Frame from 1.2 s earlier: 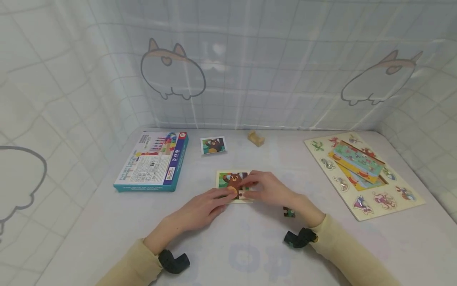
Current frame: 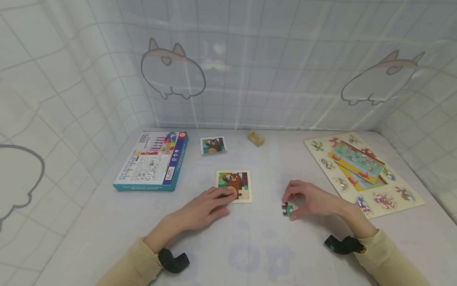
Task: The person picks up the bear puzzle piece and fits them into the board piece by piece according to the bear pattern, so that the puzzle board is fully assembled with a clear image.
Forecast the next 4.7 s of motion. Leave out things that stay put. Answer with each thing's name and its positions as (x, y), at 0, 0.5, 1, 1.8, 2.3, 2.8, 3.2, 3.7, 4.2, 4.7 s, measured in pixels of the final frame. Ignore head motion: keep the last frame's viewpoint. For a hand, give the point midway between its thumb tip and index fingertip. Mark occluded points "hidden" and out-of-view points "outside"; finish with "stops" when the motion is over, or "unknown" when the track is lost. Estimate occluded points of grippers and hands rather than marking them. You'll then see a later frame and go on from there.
green and brown puzzle piece: (287, 209) (286, 203) (286, 202) (271, 199) (248, 191) (244, 192) (243, 193) (243, 193) (244, 193) hidden
right hand: (282, 214) (280, 206) (282, 207) (268, 204) (247, 196) (240, 195) stops

